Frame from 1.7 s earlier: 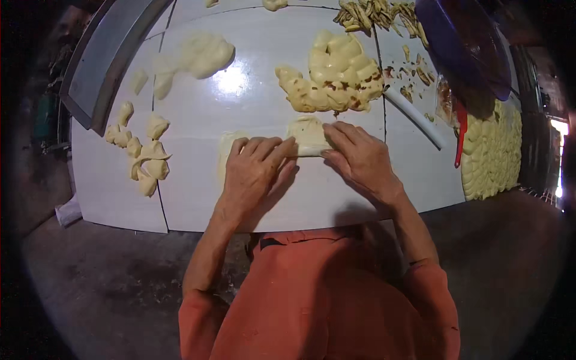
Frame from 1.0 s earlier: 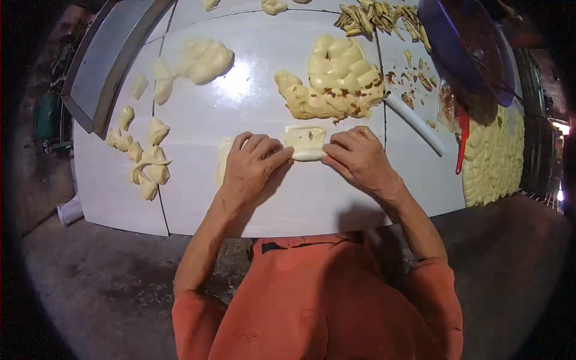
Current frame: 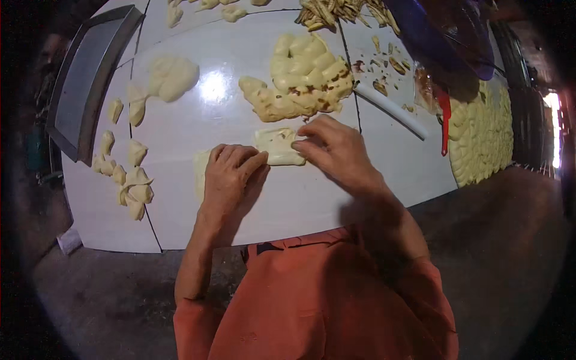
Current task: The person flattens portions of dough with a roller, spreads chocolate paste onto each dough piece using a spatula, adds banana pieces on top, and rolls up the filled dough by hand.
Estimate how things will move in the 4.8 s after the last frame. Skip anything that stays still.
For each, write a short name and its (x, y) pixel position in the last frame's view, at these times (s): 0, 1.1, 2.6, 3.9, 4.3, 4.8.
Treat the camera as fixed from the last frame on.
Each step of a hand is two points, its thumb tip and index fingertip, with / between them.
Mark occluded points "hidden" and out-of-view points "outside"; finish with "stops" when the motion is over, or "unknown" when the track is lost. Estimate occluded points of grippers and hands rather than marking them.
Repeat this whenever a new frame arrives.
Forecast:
thick filled dough roll: (281, 149) (285, 150) (278, 131) (342, 140) (346, 140) (351, 161)
left hand: (263, 166)/(266, 155) (272, 168)/(275, 155) (265, 142)/(263, 126) (331, 172)/(334, 156) (334, 164)/(334, 124) (330, 169)/(336, 156)
right hand: (300, 141)/(305, 133) (374, 183)/(383, 170) (291, 139)/(289, 120) (358, 169)/(359, 157) (354, 166)/(365, 130) (362, 173)/(362, 153)

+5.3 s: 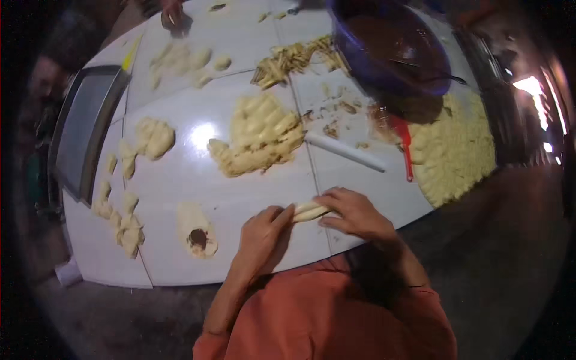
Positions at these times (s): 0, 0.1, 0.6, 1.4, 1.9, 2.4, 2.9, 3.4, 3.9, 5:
left hand: (291, 223)/(294, 206) (280, 232)/(284, 214) (235, 266)/(213, 251) (236, 267)/(221, 252) (235, 268)/(222, 252) (236, 267)/(222, 252) (236, 266)/(223, 251) (235, 265)/(222, 250) (234, 265)/(217, 254) (300, 86)/(300, 84)
right hand: (327, 211)/(323, 193) (330, 202)/(328, 183) (331, 73)/(337, 64) (339, 77)/(342, 75) (350, 91)/(349, 86) (336, 69)/(337, 68) (330, 68)/(326, 69) (325, 86)/(328, 85) (323, 86)/(326, 81) (317, 88)/(319, 84)

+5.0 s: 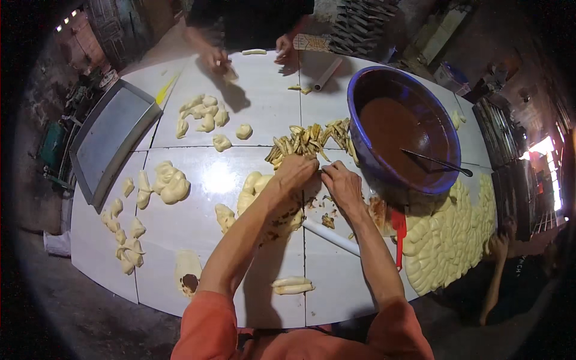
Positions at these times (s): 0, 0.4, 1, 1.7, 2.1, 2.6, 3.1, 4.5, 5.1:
oval dough piece with chocolate filling: (187, 274) (187, 274) (187, 274) (193, 274) (194, 273) (191, 270) (191, 267) (188, 261) (190, 262)
small banana strip: (320, 170) (306, 197) (278, 249) (196, 284) (199, 284) hidden hidden hidden hidden
left hand: (308, 167)/(309, 165) (315, 171)/(312, 169) (217, 225)/(219, 211) (191, 296)/(189, 291) (191, 291)/(189, 286) (186, 285)/(186, 277) (183, 275)/(181, 266) (185, 273)/(183, 260) (193, 276)/(187, 253)
right hand: (323, 173)/(325, 169) (331, 169)/(333, 166) (286, 245)/(288, 239) (206, 287)/(206, 281) (212, 292)/(212, 286) (213, 284)/(208, 274) (208, 270)/(212, 265) (207, 272)/(203, 260) (206, 270)/(201, 253)

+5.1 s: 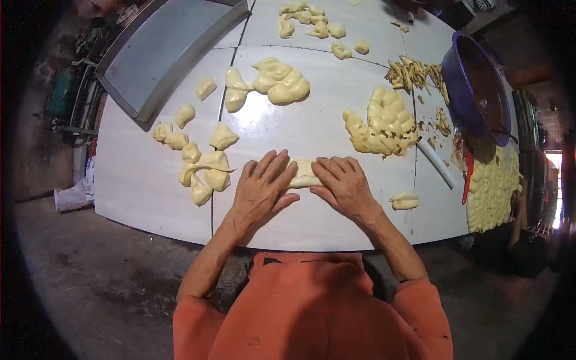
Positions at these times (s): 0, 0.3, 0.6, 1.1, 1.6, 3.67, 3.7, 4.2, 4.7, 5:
oval dough piece with chocolate filling: (303, 175) (304, 170) (303, 168) (302, 161) (332, 196) (389, 228) stops
white pipe roller: (436, 164) (436, 164) (436, 164) (436, 164) (436, 164) (436, 164) (436, 164) (436, 164) (432, 159) (405, 170)
left hand: (295, 195)/(297, 165) (291, 186)/(296, 173) (289, 181)/(295, 168) (288, 168)/(292, 149) (320, 200)/(324, 190) (317, 239)/(312, 199) (317, 237)/(312, 197) (307, 234)/(306, 201) (312, 239)/(301, 206) (311, 241)/(299, 209)
right hand: (315, 185)/(315, 164) (318, 184)/(317, 169) (320, 182)/(317, 164) (317, 170)/(315, 150) (344, 202)/(344, 191) (315, 209)/(319, 183) (317, 211)/(322, 184) (313, 235)/(319, 200) (434, 170)/(441, 159) (414, 184)/(419, 169)

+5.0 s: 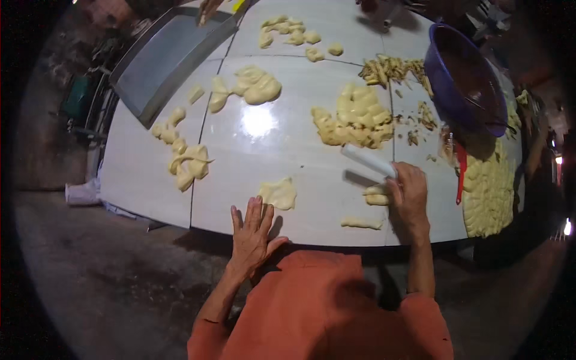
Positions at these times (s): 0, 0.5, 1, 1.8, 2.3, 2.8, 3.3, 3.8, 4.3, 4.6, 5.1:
white pipe roller: (374, 163) (276, 181) (275, 152) (279, 219) (279, 173) (307, 143) (311, 159) stops
red spatula: (462, 169) (462, 169) (462, 169) (462, 169) (462, 169) (462, 169) (460, 169) (488, 144) (458, 111) (462, 112) (464, 107)
left hand: (284, 237)/(271, 203) (268, 176)/(255, 150) (271, 138)/(261, 108) (275, 229)/(262, 197) (261, 144)/(251, 120) (269, 192)/(265, 161) (265, 212)/(248, 181) (235, 214)/(209, 203) (235, 217)/(206, 208) (234, 217)/(207, 211) (243, 220)/(216, 208)
right hand: (389, 179)/(393, 162) (291, 175)/(295, 149) (294, 172)/(291, 150) (298, 225)/(289, 204) (295, 153)/(298, 128) (313, 161)/(320, 141) (460, 180)/(465, 177) (490, 156)/(490, 148) (462, 111)/(460, 106) (468, 112)/(464, 112) (469, 107)/(465, 108)

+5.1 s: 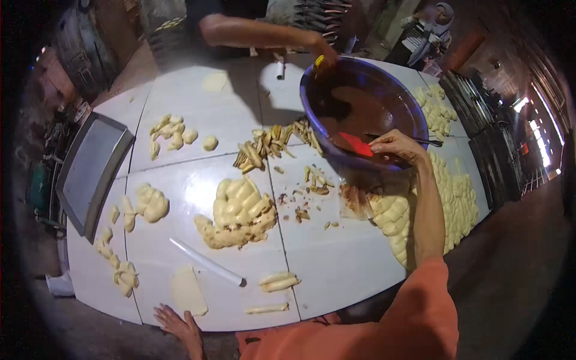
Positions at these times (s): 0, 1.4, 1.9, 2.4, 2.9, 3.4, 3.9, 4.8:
red spatula: (364, 148) (201, 302) (200, 299) (218, 294) (394, 176) (377, 205) (373, 215) (373, 215)
left hand: (185, 309)/(161, 303) (201, 309)/(169, 291) (199, 309)/(169, 290) (194, 307)/(165, 288) (193, 310)/(163, 290) (186, 308)/(164, 292) (181, 304)/(162, 295) (180, 305)/(160, 294)
right hand: (369, 147)/(368, 147) (227, 303)/(220, 296) (224, 302)/(220, 296) (239, 294)/(242, 286) (402, 190)/(401, 177) (386, 213)/(389, 208) (287, 152)/(293, 142) (299, 135)/(296, 136)

